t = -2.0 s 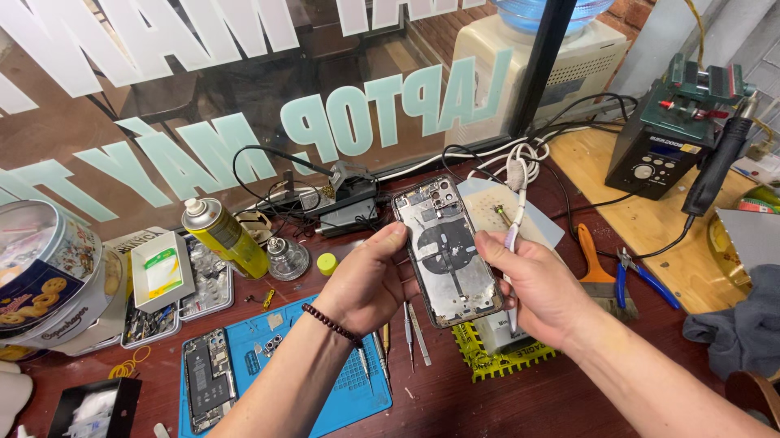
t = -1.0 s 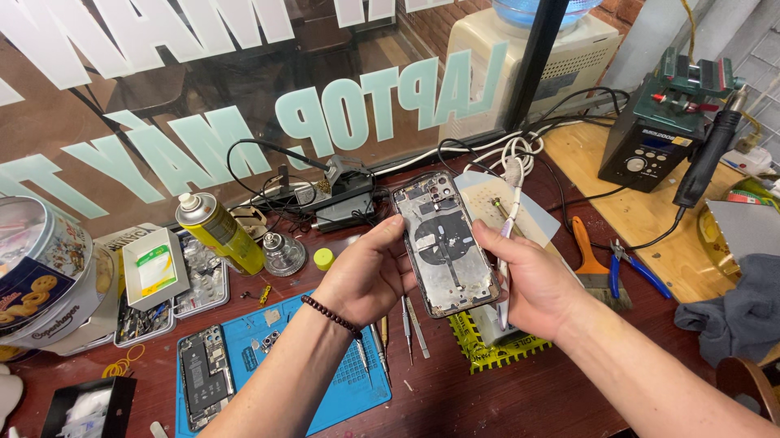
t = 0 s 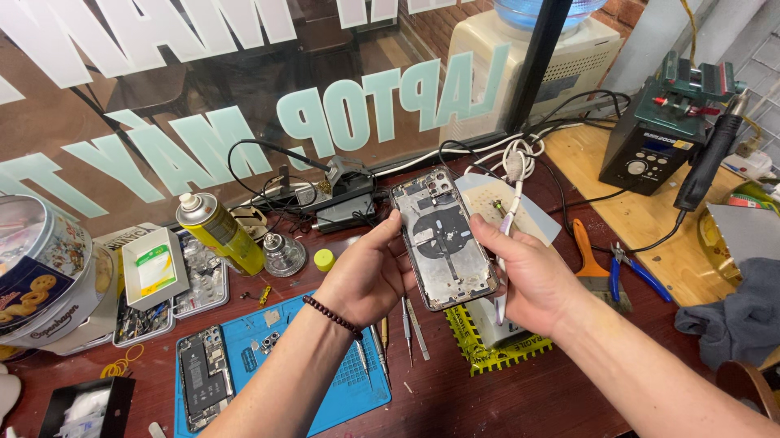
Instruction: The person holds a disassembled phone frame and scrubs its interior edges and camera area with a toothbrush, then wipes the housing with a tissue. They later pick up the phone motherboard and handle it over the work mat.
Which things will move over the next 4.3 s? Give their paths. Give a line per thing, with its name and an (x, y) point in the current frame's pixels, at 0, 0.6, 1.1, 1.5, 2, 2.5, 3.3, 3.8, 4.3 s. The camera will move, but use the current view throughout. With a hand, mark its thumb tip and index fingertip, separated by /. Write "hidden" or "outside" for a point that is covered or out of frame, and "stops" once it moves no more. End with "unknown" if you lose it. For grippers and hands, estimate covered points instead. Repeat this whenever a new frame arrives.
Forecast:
gold phone back housing: (444, 237) (442, 231) (432, 237) (383, 198) (310, 234) (205, 285) (175, 266) (143, 242) (259, 184)
white and purple toothbrush: (505, 234) (505, 227) (495, 230) (465, 235) (433, 239) (339, 211) (272, 169) (273, 165) (394, 217)
left hand: (395, 210)/(424, 218) (437, 252)/(438, 240) (401, 212)/(448, 223) (313, 171)/(403, 172) (249, 216)/(323, 218) (130, 275)/(218, 256) (96, 262)/(185, 235) (48, 243)/(155, 206) (182, 171)/(276, 156)
right hand: (477, 219)/(454, 223) (477, 219)/(465, 229) (464, 228)/(453, 234) (460, 231)/(450, 239) (427, 244)/(422, 243) (320, 210)/(318, 207) (237, 187)/(212, 171) (232, 181)/(211, 167) (366, 227)/(332, 189)

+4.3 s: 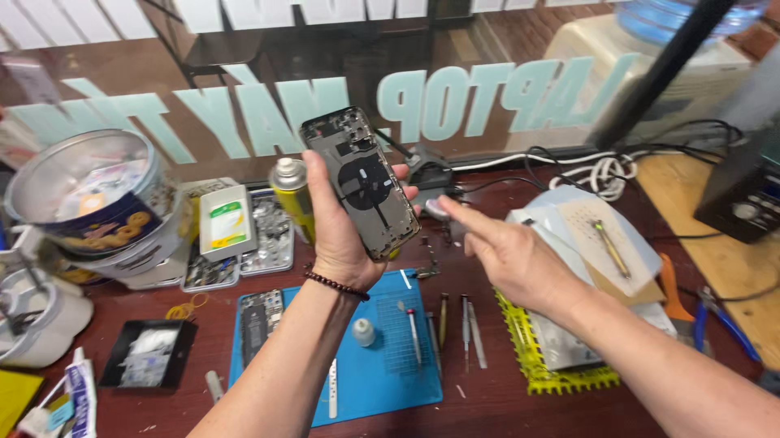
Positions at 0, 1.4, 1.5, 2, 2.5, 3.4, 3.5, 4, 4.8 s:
gold phone back housing: (361, 183) (468, 190) (475, 188) (473, 180) (472, 167) (494, 145) (482, 151) (478, 155) (486, 190)
white and purple toothbrush: (490, 241) (623, 274) (567, 287) (603, 273) (601, 260) (605, 252) (596, 247) (594, 247) (590, 253)
left hand: (295, 157)/(380, 156) (420, 143)/(495, 161) (425, 148)/(501, 161) (431, 138)/(502, 155) (431, 124)/(500, 139) (428, 141)/(543, 129) (419, 156)/(537, 131) (415, 158)/(532, 132) (422, 154)/(514, 150)
right hand: (456, 245)/(428, 200) (570, 266)/(548, 222) (555, 288)/(530, 240) (568, 274)/(542, 234) (565, 268)/(540, 222) (565, 234)/(558, 235) (562, 236)/(557, 237) (560, 237)/(552, 238) (554, 240)/(548, 246)

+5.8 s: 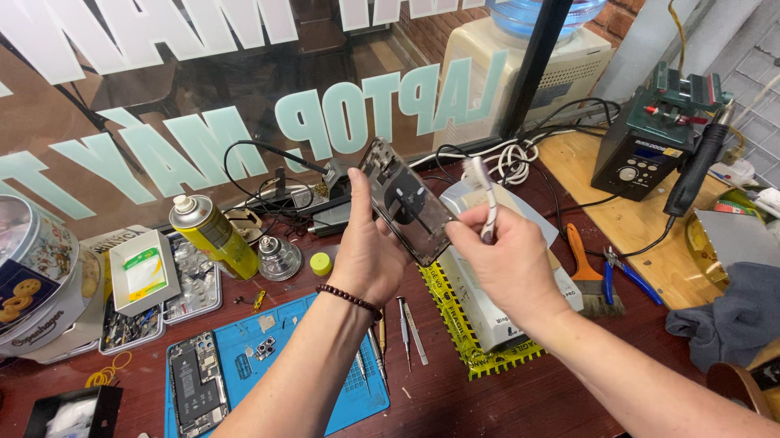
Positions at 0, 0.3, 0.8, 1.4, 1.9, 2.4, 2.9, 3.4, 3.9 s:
gold phone back housing: (407, 202) (391, 212) (392, 213) (397, 213) (394, 217) (380, 221) (233, 265) (157, 278) (162, 262)
white and purple toothbrush: (489, 231) (462, 250) (473, 238) (426, 301) (431, 301) (445, 264) (357, 264) (263, 178) (263, 184)
left hand: (351, 171)/(410, 180) (348, 174)/(415, 181) (348, 178)/(416, 166) (352, 183)/(422, 181) (351, 186)/(419, 184) (345, 195)/(383, 200) (147, 264)/(241, 226) (72, 282)/(173, 244) (77, 267)/(174, 228)
right hand: (449, 230)/(455, 233) (413, 256)/(422, 249) (434, 233)/(433, 241) (394, 291)/(388, 281) (395, 297)/(380, 275) (407, 257)/(407, 247) (332, 227)/(330, 249) (230, 189)/(210, 173) (226, 198)/(201, 189)

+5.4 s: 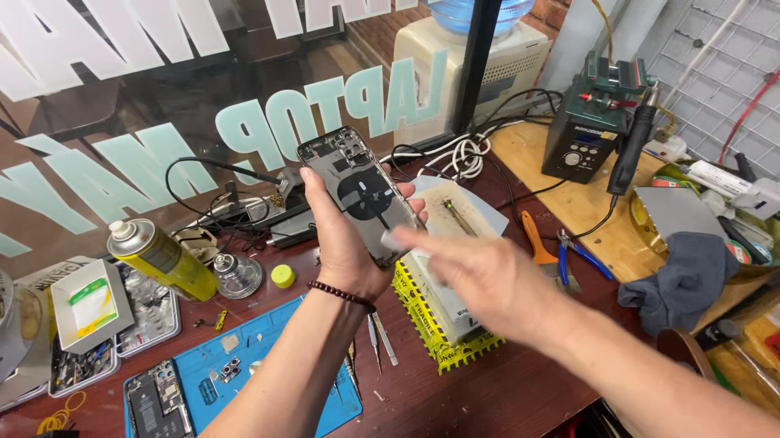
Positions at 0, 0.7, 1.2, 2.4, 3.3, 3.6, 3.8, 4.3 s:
gold phone back housing: (362, 197) (335, 190) (322, 195) (322, 205) (306, 178) (303, 184) (316, 182) (332, 190)
white and purple toothbrush: (453, 268) (457, 238) (451, 231) (424, 257) (422, 248) (445, 250) (441, 246) (431, 247)
left hand: (296, 176)/(381, 172) (274, 169)/(359, 166) (264, 172)/(347, 171) (252, 186)/(333, 183) (251, 158)/(327, 161) (232, 170)/(322, 155) (242, 169)/(333, 149) (253, 174)/(342, 158)
right hand: (437, 255)/(403, 218) (435, 247)/(400, 219) (427, 239)/(401, 209) (410, 243)/(384, 211) (412, 244)/(387, 213) (434, 233)/(420, 197) (434, 215)/(408, 196) (413, 216)/(407, 214)

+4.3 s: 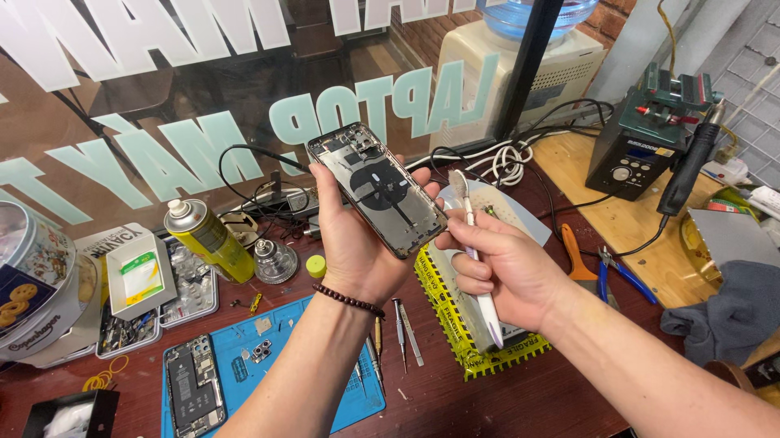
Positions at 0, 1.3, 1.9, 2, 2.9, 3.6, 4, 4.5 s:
gold phone back housing: (379, 190) (378, 178) (390, 198) (391, 200) (394, 230) (421, 236) (432, 235) (432, 245)
left hand: (305, 168)/(392, 158) (299, 166)/(407, 161) (333, 178)/(411, 159) (334, 178)/(412, 161) (337, 200)/(419, 196) (409, 214)/(438, 226) (419, 237)/(432, 222) (413, 221)/(411, 206)
right hand: (458, 222)/(452, 219) (461, 247)/(460, 250) (462, 247)/(459, 250) (461, 248)/(459, 252) (470, 233)/(448, 243) (427, 247)/(421, 230) (442, 233)/(427, 216) (434, 249)/(447, 215)

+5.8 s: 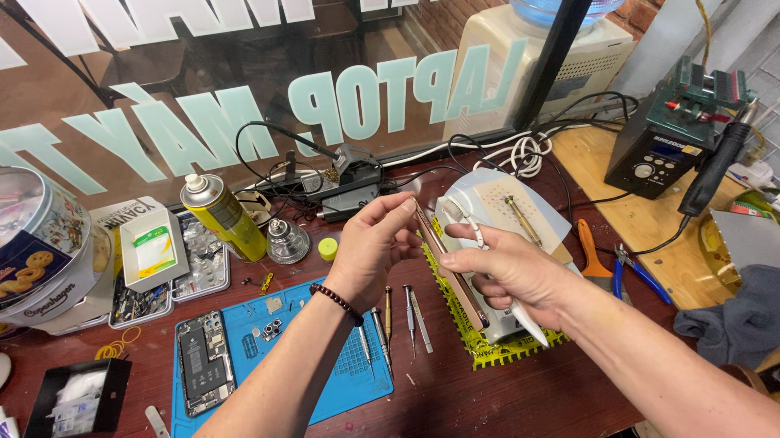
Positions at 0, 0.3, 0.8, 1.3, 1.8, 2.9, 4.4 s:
gold phone back housing: (448, 264) (446, 262) (441, 259) (440, 245) (439, 244) (436, 221) (432, 237)
white and purple toothbrush: (489, 260) (482, 260) (475, 250) (475, 237) (476, 234) (479, 234) (497, 234)
left hand: (410, 203)/(416, 199) (412, 220)/(412, 200) (405, 223)/(407, 201) (397, 211)/(398, 189) (394, 206)/(398, 173) (405, 215)/(412, 203) (385, 213)/(398, 202)
right hand: (451, 261)/(448, 229) (447, 258)/(441, 231) (432, 266)/(440, 227) (429, 261)/(437, 215) (428, 254)/(432, 212) (427, 259)/(445, 194) (461, 224)/(453, 222)

